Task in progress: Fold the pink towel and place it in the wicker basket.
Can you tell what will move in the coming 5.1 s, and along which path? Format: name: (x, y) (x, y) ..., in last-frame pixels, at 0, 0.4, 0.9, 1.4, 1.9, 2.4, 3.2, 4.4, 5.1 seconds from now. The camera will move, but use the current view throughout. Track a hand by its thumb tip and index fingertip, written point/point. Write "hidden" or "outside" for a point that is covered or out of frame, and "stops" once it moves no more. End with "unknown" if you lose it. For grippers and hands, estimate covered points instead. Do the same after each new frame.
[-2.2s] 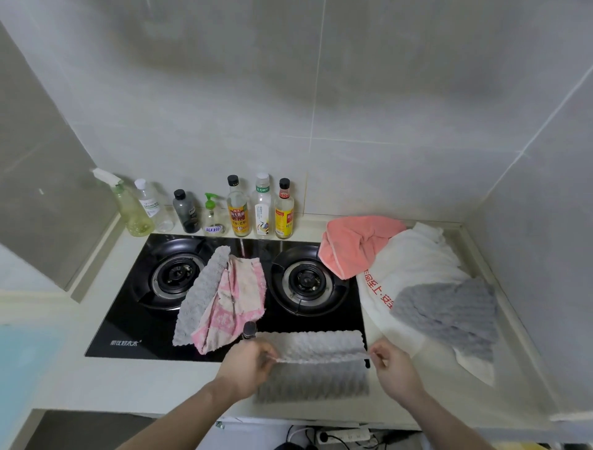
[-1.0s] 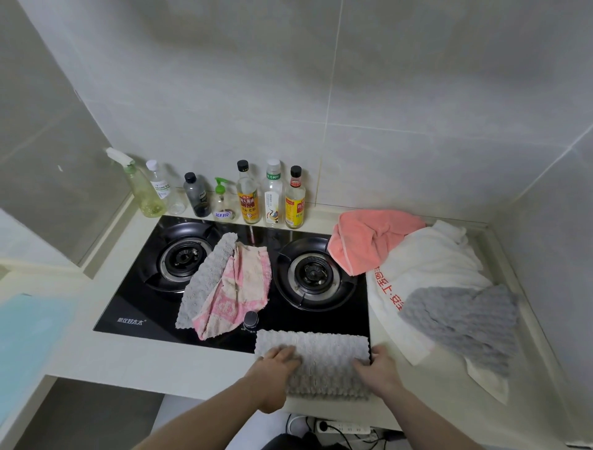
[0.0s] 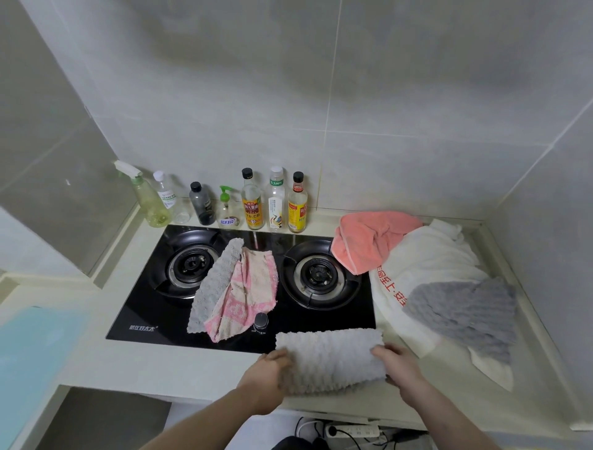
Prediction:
light grey textured cloth: (330, 359) (304, 362) (300, 361) (302, 361) (303, 365) (308, 354) (303, 361) (142, 408) outside
left hand: (277, 383)/(294, 359) (266, 383)/(281, 360) (257, 374)/(269, 355) (288, 348)/(272, 331) (282, 347)/(285, 344) (283, 356)/(289, 349) (290, 375)/(294, 374) (126, 419)/(114, 428) outside
right hand: (373, 352)/(374, 354) (325, 345)/(329, 328) (289, 370)/(288, 350) (318, 343)/(329, 330) (321, 351)/(319, 347) (329, 360)/(323, 349) (318, 371)/(319, 367) (188, 397)/(179, 380) outside

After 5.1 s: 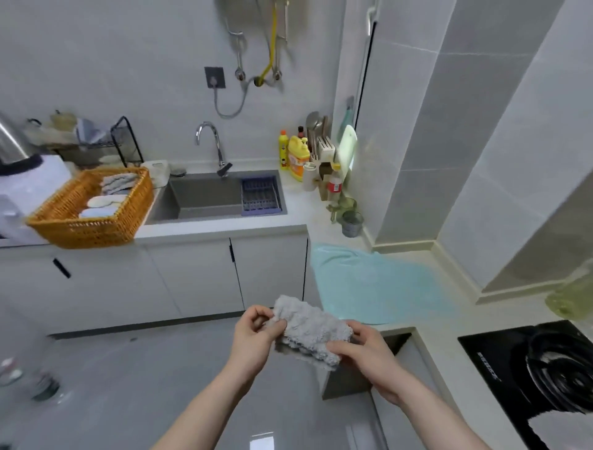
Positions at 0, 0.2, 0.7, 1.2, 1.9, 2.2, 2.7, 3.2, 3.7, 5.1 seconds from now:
light grey textured cloth: (310, 331) (241, 302) (135, 253) (77, 205) (73, 176) (85, 174) (102, 178) (93, 170) (69, 158) hidden
left hand: (284, 327)/(274, 322) (224, 307)/(212, 300) (124, 262)/(118, 254) (59, 218)/(49, 219) (65, 184)/(66, 181) (79, 183)/(81, 178) (94, 188)/(97, 184) (89, 181)/(95, 175) (88, 165)/(97, 159) (275, 342)/(301, 342)
right hand: (329, 350)/(328, 333) (264, 317)/(262, 301) (162, 257)/(160, 253) (100, 206)/(112, 202) (95, 179)/(105, 178) (105, 178)/(114, 175) (122, 185)/(122, 181) (113, 177)/(117, 172) (108, 169)/(109, 158) (277, 431)/(299, 422)

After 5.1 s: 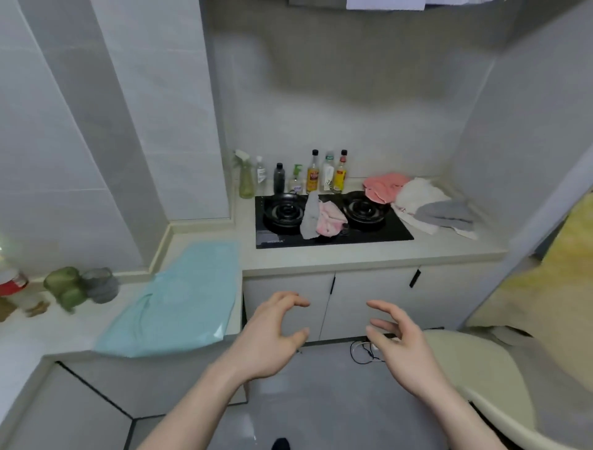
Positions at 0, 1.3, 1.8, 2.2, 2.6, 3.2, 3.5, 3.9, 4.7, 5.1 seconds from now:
pink towel: (384, 186) (384, 186) (384, 186) (384, 186) (385, 187) (396, 156) (399, 157) (407, 184) (395, 197) (397, 207)
left hand: (306, 330)/(310, 304) (375, 202)/(375, 194) (353, 215)/(352, 210) (350, 199)/(350, 199) (351, 191)/(351, 185) (385, 171)/(386, 162) (410, 153)/(400, 139) (402, 150)/(402, 150) (411, 159)/(396, 151) (376, 182)/(375, 170)
right hand: (368, 329)/(367, 305) (413, 204)/(411, 193) (392, 209)/(389, 201) (384, 205)/(381, 200) (381, 204)/(382, 203) (408, 121)/(408, 117) (426, 102)/(426, 97) (424, 141)/(421, 134) (399, 209)/(396, 194) (417, 186)/(414, 187)

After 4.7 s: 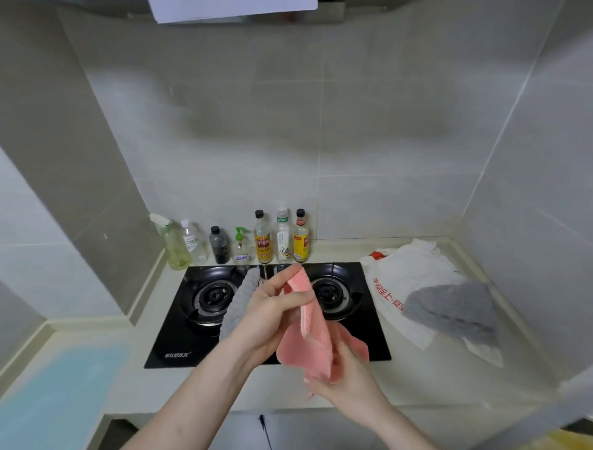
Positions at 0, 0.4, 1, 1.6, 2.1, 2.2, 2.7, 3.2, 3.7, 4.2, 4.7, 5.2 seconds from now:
pink towel: (317, 339) (310, 370) (306, 347) (319, 327) (328, 300) (330, 290) (335, 269) (327, 301) (317, 352) (318, 353) (322, 352) (321, 337)
left hand: (315, 303)/(307, 268) (251, 338)/(250, 315) (226, 279)/(232, 289) (249, 197)/(260, 220) (283, 184)/(278, 201) (285, 179)/(282, 195) (292, 177)/(293, 190) (285, 217)/(284, 227) (273, 327)/(272, 337) (269, 389)/(266, 397) (281, 354)/(281, 353) (282, 305)/(284, 297)
right hand: (305, 384)/(314, 340) (341, 343)/(333, 348) (357, 261)/(342, 260) (382, 220)/(395, 239) (391, 202)/(392, 205) (390, 196)/(391, 198) (389, 177)/(385, 180) (385, 213)/(380, 214) (377, 338)/(375, 341) (371, 407)/(365, 406) (368, 380)/(365, 369) (359, 312)/(361, 294)

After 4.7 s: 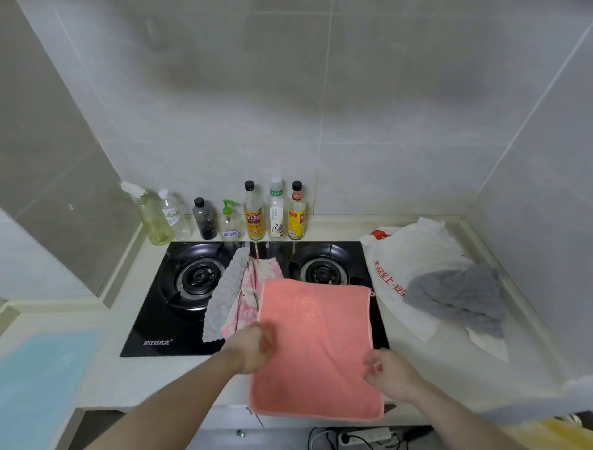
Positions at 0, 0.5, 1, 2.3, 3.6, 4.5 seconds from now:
pink towel: (317, 348) (316, 329) (314, 321) (322, 358) (324, 357) (330, 357)
left hand: (271, 350)/(271, 347) (273, 293)/(276, 282) (281, 284)/(283, 284) (267, 377)/(281, 366) (315, 397)/(324, 363) (289, 358)/(298, 351)
right hand: (366, 378)/(363, 366) (359, 302)/(362, 281) (360, 290)/(357, 283) (389, 377)/(378, 373) (367, 344)/(370, 344) (316, 350)/(310, 340)

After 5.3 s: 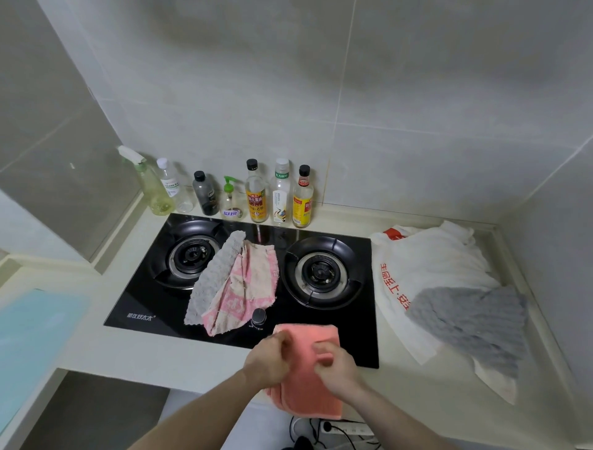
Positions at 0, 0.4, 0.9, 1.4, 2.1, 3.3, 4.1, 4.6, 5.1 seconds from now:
pink towel: (307, 369) (305, 369) (307, 365) (313, 344) (311, 350) (315, 351) (313, 355) (199, 405) outside
left hand: (287, 356)/(292, 344) (291, 336)/(285, 318) (286, 335)/(288, 339) (287, 339)/(292, 327) (286, 339)/(289, 329) (280, 356)/(285, 337) (290, 357)/(274, 357) (166, 421)/(145, 432) outside
right hand: (316, 368)/(310, 351) (326, 335)/(336, 323) (328, 336)/(324, 326) (338, 334)/(336, 329) (330, 339)/(331, 334) (337, 362)/(334, 334) (332, 359)/(338, 345) (224, 387)/(220, 368) outside

